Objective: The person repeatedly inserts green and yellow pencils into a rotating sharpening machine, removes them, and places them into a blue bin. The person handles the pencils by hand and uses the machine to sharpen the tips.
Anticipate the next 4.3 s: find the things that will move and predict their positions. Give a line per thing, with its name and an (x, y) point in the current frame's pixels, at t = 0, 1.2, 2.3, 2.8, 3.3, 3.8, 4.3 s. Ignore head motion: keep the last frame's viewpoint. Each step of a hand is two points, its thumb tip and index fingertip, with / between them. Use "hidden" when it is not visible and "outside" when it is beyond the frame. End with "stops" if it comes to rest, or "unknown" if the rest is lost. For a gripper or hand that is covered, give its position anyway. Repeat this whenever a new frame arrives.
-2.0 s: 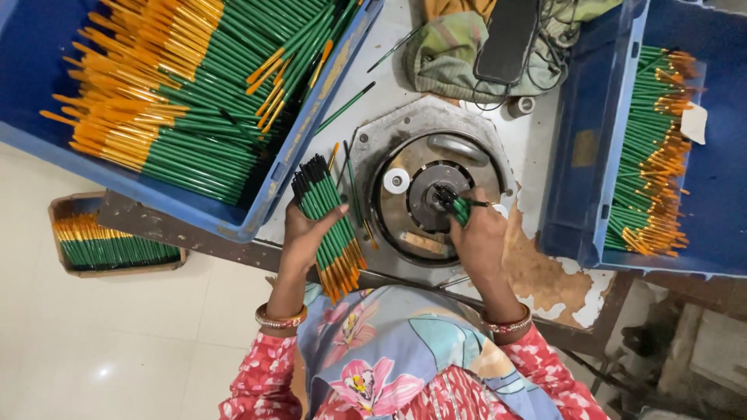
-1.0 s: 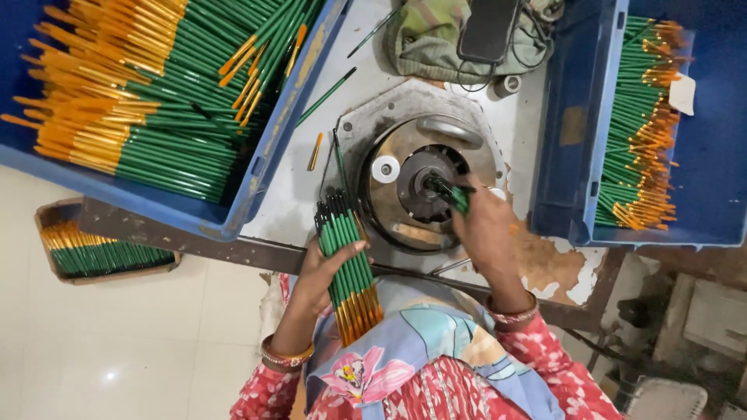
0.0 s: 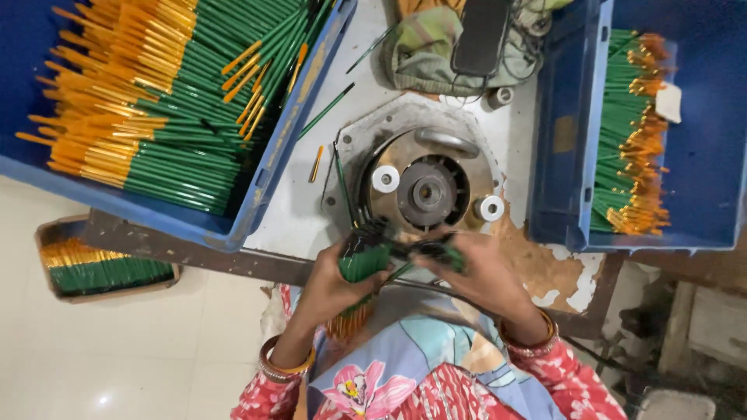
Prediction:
large bunch of green and yellow brushes: (361, 273) (353, 282) (346, 269) (361, 276) (342, 274) (338, 268) (328, 267)
small bunch of green and yellow brushes: (441, 254) (462, 244) (446, 202) (498, 261) (531, 235) (448, 206) (496, 234)
left hand: (383, 273)/(376, 250) (379, 282)/(373, 263) (359, 260)/(356, 245) (387, 282)/(380, 263) (354, 256)/(346, 239) (356, 253)/(348, 237) (335, 249)/(335, 236)
right hand: (423, 265)/(429, 241) (446, 222)/(457, 209) (445, 213)/(453, 190) (451, 227)/(463, 211) (494, 218)/(511, 214) (444, 218)/(454, 193) (487, 229)/(493, 209)

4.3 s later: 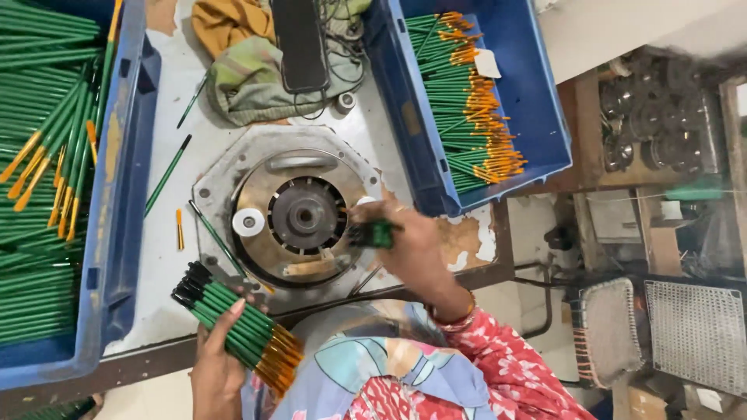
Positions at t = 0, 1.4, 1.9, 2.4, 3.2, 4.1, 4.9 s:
large bunch of green and yellow brushes: (239, 328) (267, 301) (262, 307) (261, 307) (241, 315) (251, 329) (251, 323)
small bunch of green and yellow brushes: hidden hidden hidden hidden (376, 200) (328, 213) (422, 209)
left hand: (239, 306)/(237, 292) (278, 283)/(271, 275) (271, 287)/(261, 279) (269, 287)/(262, 279) (252, 292)/(247, 286) (265, 309)/(260, 299) (261, 302)/(254, 284)
right hand: (369, 231)/(362, 213) (488, 252)/(500, 246) unknown

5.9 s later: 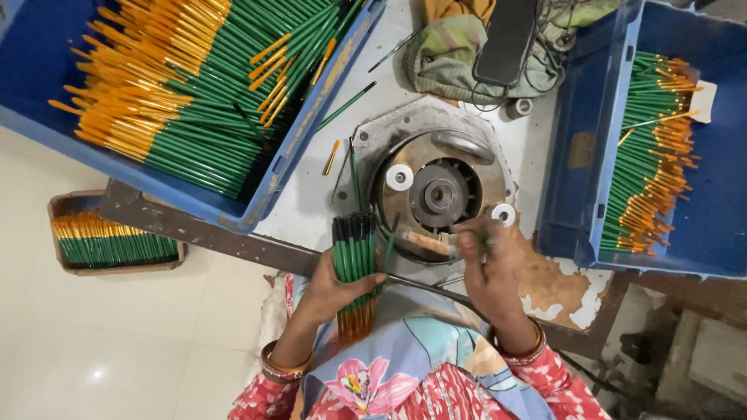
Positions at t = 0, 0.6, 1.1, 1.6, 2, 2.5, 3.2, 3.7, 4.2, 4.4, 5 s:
large bunch of green and yellow brushes: (356, 273) (348, 256) (345, 260) (359, 268) (348, 264) (346, 258) (353, 262) (346, 254) (366, 267) (355, 260) (345, 255)
small bunch of green and yellow brushes: (484, 239) (461, 204) (457, 197) (489, 240) (457, 209) (450, 199) (539, 236) (459, 203) (417, 256) (543, 218) (461, 203)
left hand: (380, 278)/(375, 255) (366, 249)/(359, 233) (356, 246)/(352, 238) (384, 264)/(378, 247) (365, 248)/(357, 234) (362, 248)/(361, 236) (372, 251)/(367, 234) (366, 244)/(362, 235) (387, 278)/(381, 254) (374, 251)/(368, 237) (360, 245)/(354, 233)
right hand: (451, 229)/(451, 223) (467, 216)/(474, 196) (456, 204)/(462, 192) (464, 240)/(466, 232) (462, 214)/(465, 197) (453, 208)/(458, 190) (509, 216)/(516, 212) (454, 207)/(462, 195) (424, 248)/(433, 238) (502, 221)/(504, 216) (458, 212)/(465, 195)

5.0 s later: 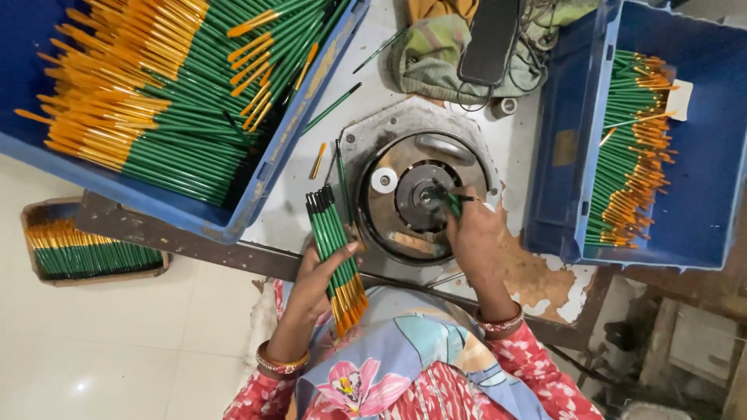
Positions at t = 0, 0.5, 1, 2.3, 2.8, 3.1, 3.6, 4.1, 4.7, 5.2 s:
large bunch of green and yellow brushes: (336, 258) (348, 281) (344, 266) (347, 268) (335, 263) (333, 267) (349, 268) (339, 252) (345, 273) (340, 258)
small bunch of green and yellow brushes: (451, 203) (469, 245) (530, 245) (542, 232) (450, 211) (442, 208) (491, 233) (451, 212) (473, 246) (513, 226)
left hand: (351, 247)/(345, 235) (369, 281)/(365, 256) (358, 260)/(355, 243) (359, 255)/(356, 233) (346, 245)/(342, 236) (351, 255)/(350, 244) (373, 264)/(373, 252) (356, 247)/(356, 240) (370, 277)/(365, 258) (357, 255)/(353, 237)
right hand: (448, 212)/(455, 195) (439, 233)/(442, 222) (503, 219)/(509, 210) (507, 215)/(516, 210) (448, 221)/(451, 194) (444, 215)/(446, 193) (464, 237)/(461, 232) (453, 221)/(456, 196) (437, 235)/(448, 218) (483, 213)/(495, 204)

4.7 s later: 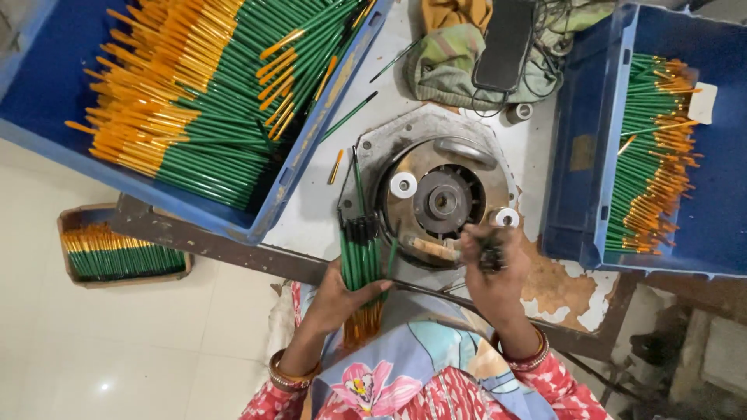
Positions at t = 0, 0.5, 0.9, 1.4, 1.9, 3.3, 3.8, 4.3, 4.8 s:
large bunch of green and yellow brushes: (362, 278) (357, 263) (356, 263) (361, 276) (361, 262) (362, 262) (357, 259) (374, 273) (367, 260)
small bunch of green and yellow brushes: (489, 253) (530, 234) (466, 213) (487, 248) (515, 229) (506, 229) (463, 219) (431, 272) (466, 219)
left hand: (386, 282)/(381, 263) (374, 260)/(370, 242) (371, 253)/(368, 243) (385, 281)/(380, 259) (378, 259)/(373, 244) (377, 260)/(374, 242) (373, 253)/(374, 247) (397, 286)/(395, 266) (385, 265)/(380, 246)
right hand: (453, 241)/(464, 225) (499, 220)/(512, 211) (462, 224)/(468, 201) (454, 229)/(464, 220) (493, 223)/(507, 213) (497, 228)/(514, 214) (461, 224)/(469, 205) (434, 267)/(437, 248) (470, 227)/(474, 203)

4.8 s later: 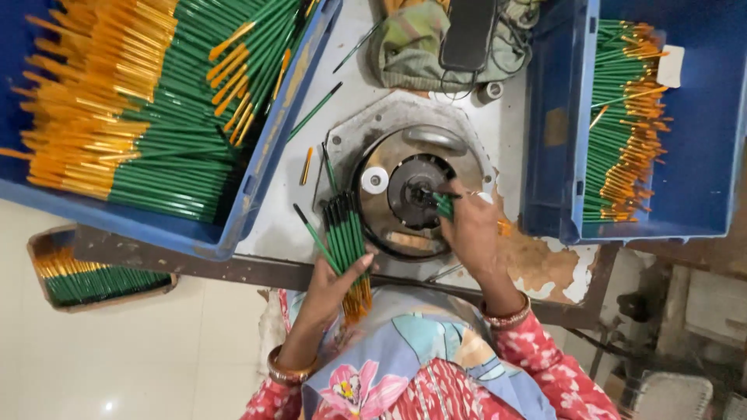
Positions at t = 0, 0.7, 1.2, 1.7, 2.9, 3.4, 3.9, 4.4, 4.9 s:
large bunch of green and yellow brushes: (347, 255) (335, 267) (347, 267) (341, 260) (274, 205) (217, 4) outside (162, 28) (167, 32)
small bunch of green and yellow brushes: (442, 204) (449, 198) (525, 218) (438, 201) (585, 184) hidden hidden hidden hidden
left hand: (366, 259)/(360, 240) (357, 265)/(354, 248) (367, 263)/(362, 240) (363, 262)/(355, 229) (318, 204)/(295, 152) (256, 60)/outside outside (208, 42)/(216, 15) (208, 62)/(220, 17)
right hand: (447, 212)/(448, 188) (436, 208)/(447, 188) (484, 206)/(501, 197) (438, 215)/(445, 188) (559, 170)/(567, 168) (580, 181)/(587, 186) (589, 185)/(594, 192) (590, 190)/(595, 192) (589, 191)/(593, 194)

